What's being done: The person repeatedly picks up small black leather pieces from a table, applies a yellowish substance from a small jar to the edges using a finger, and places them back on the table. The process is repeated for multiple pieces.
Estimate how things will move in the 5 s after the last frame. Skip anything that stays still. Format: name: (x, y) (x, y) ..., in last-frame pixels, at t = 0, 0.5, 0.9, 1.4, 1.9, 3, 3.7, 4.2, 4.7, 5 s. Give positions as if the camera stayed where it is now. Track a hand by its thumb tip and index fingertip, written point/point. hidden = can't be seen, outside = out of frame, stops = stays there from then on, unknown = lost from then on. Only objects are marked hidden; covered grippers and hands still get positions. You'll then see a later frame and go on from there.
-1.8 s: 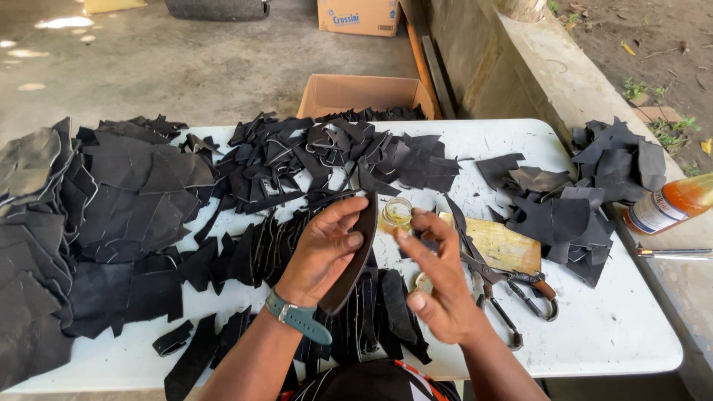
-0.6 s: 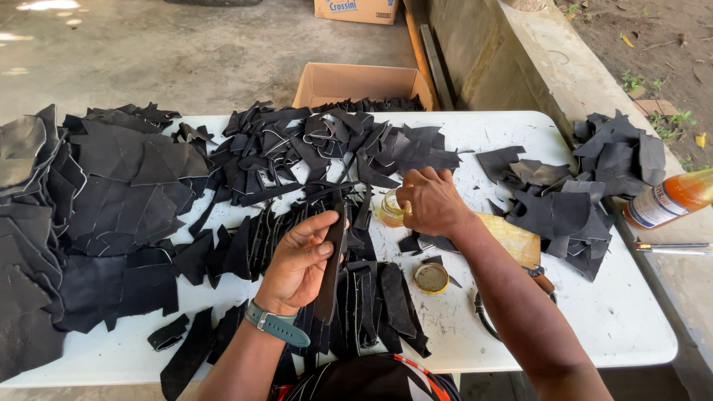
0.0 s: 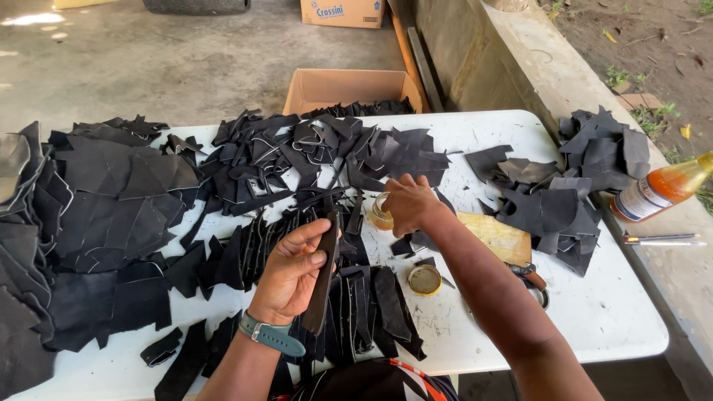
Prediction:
long tapered black leather piece: (323, 271) (335, 270) (340, 273) (338, 267) (345, 266) (351, 253) (339, 241) (323, 219) (340, 215) (337, 212)
left hand: (322, 256)/(325, 225) (334, 255)/(339, 223) (342, 256)/(348, 223) (338, 250)/(344, 222) (343, 259)/(347, 226) (350, 259)/(352, 233) (343, 257)/(341, 231) (339, 257)/(328, 206) (339, 253)/(336, 221) (345, 255)/(337, 215)
right hand: (407, 235)/(390, 222) (412, 270)/(387, 220) (393, 286)/(372, 221) (383, 303)/(357, 257) (383, 284)/(372, 237) (391, 276)/(390, 211) (377, 298)/(353, 241) (387, 278)/(355, 249) (382, 310)/(370, 288) (378, 296)/(361, 271)

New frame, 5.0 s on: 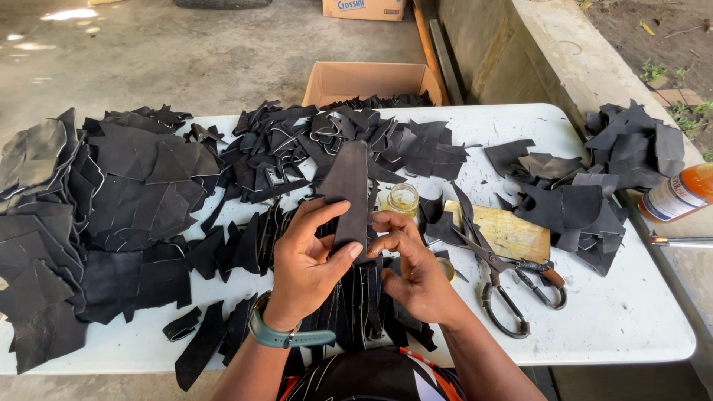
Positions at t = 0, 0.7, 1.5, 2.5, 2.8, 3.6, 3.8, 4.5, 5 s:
long tapered black leather piece: (350, 200) (348, 203) (336, 210) (358, 220) (353, 215) (359, 273) (355, 273) (341, 244) (335, 240)
left hand: (356, 244)/(350, 203) (342, 247)/(343, 204) (329, 245)/(331, 207) (346, 259)/(350, 220) (344, 249)/(346, 216) (350, 289)/(361, 235) (351, 286)/(359, 233) (330, 229)/(321, 197) (322, 222)/(318, 196)
right hand: (390, 285)/(372, 260) (393, 263)/(357, 233) (410, 214)/(405, 204) (387, 269)/(363, 237) (381, 321)/(355, 291) (396, 262)/(378, 213) (397, 240)/(385, 186) (379, 266)/(377, 215) (397, 263)/(396, 219)

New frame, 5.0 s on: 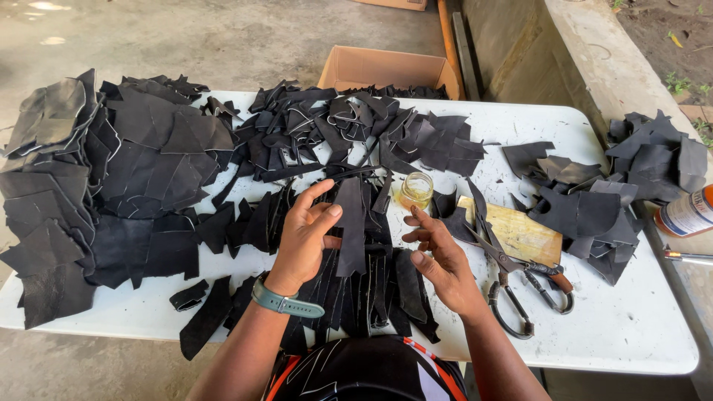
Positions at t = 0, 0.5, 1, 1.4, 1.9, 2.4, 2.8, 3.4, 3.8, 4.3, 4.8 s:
long tapered black leather piece: (351, 227) (348, 227) (347, 222) (351, 222) (313, 246) (307, 275) (307, 275) (307, 275) (307, 275) hidden hidden
short black leather piece: hidden hidden hidden hidden hidden hidden hidden (325, 102) (350, 138) (384, 242) (380, 239)
left hand: (338, 208)/(335, 182) (345, 218)/(338, 184) (339, 202)/(341, 194) (338, 202)/(339, 194) (290, 254)/(294, 260) (280, 300)/(288, 291) (324, 145)/(331, 130) (314, 98)/(315, 102) (345, 145)/(336, 129) (381, 233)/(379, 213) (380, 234)/(385, 203)
right hand: (412, 255)/(413, 211) (409, 258)/(407, 215) (408, 260)/(406, 220) (414, 262)/(411, 223) (412, 255)/(412, 212) (434, 230)/(439, 197) (418, 200)/(420, 182) (431, 212)/(423, 183) (438, 187)/(471, 139) (412, 220)/(439, 152) (436, 269)/(413, 219)

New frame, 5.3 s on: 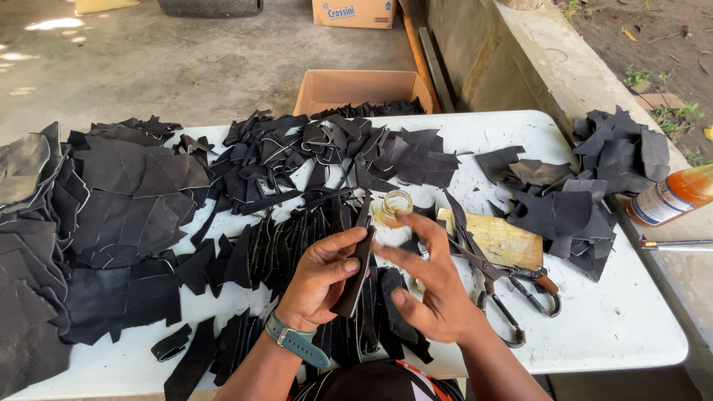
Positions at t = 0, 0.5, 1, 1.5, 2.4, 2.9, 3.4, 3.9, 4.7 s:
short black leather piece: (356, 271) (353, 264) (343, 249) (339, 243) (340, 248) (336, 247) (340, 252) (328, 245) (338, 248)
left hand: (356, 264)/(361, 232) (352, 257)/(356, 230) (344, 255)/(347, 222) (340, 257)/(343, 211) (347, 266)/(340, 229) (340, 264)/(336, 224) (336, 269)/(340, 227) (326, 262)/(324, 228) (332, 262)/(335, 227)
right hand: (394, 295)/(382, 247) (384, 319)/(369, 276) (373, 308)/(363, 262) (371, 322)/(359, 285) (389, 312)/(371, 283) (378, 312)/(357, 281) (372, 326)/(351, 295) (415, 221)/(409, 211) (367, 312)/(342, 271)

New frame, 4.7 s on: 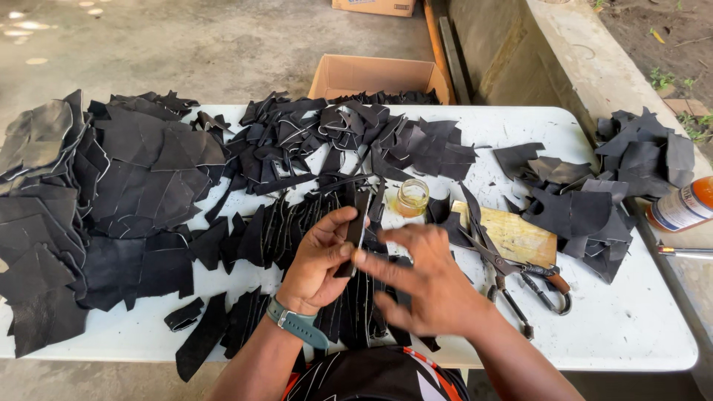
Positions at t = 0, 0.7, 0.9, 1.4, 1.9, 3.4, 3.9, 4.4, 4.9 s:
short black leather piece: (354, 234) (213, 264) (196, 279) (220, 287) (199, 311) hidden hidden hidden (178, 308)
curved black leather strip: (202, 332) (202, 332) (202, 332) (202, 332) hidden (182, 229) (237, 230) (246, 228) (262, 230)
left hand: (347, 247)/(352, 214) (210, 265)/(207, 258) (193, 279)/(191, 273) (213, 286)/(216, 282) (216, 347)/(208, 306) (200, 249)/(183, 228) (233, 245)/(214, 229) (199, 231)/(224, 225) (230, 235)/(246, 223)
right hand: (381, 298)/(360, 257) (427, 258)/(434, 203) (418, 261)/(425, 209) (409, 263)/(416, 215) (392, 273)/(396, 213) (393, 269)/(401, 212) (426, 272)/(441, 219) (422, 274)/(436, 219) (420, 274)/(433, 222)

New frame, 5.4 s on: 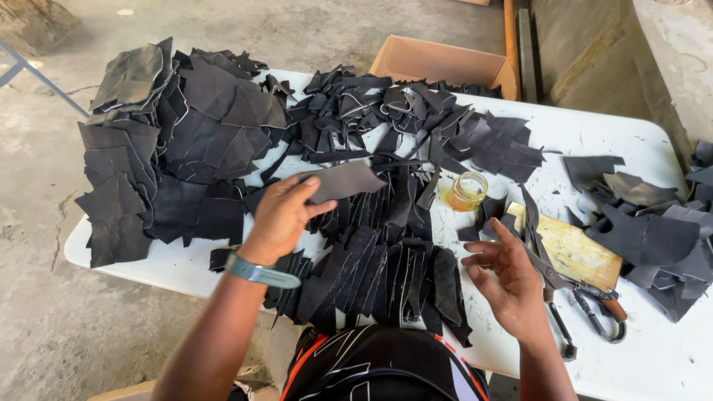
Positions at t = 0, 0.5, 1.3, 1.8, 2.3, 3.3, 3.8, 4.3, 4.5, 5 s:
curved black leather strip: (343, 182) (363, 192) (380, 201) (380, 201) hidden hidden hidden hidden hidden hidden
triangular black leather piece: hidden hidden (387, 135) (383, 103) (449, 182) (436, 211) (418, 241) (416, 245) (414, 241) (434, 218)
left hand: (310, 181)/(323, 180) (357, 192)/(361, 173) (383, 141)/(380, 137) (378, 105)/(377, 98) (440, 167)/(441, 168) (431, 178)/(426, 154) (431, 192)/(437, 188) (435, 195)/(439, 190) (431, 190)/(437, 188) (429, 211)/(418, 184)
right hand: (473, 271)/(493, 222) (454, 275)/(470, 225) (468, 215)/(462, 189) (500, 223)/(487, 194) (455, 208)/(507, 154) (488, 238)/(511, 187) (500, 258)/(468, 212) (475, 249)/(463, 201) (469, 262)/(461, 217) (438, 244)/(495, 190)

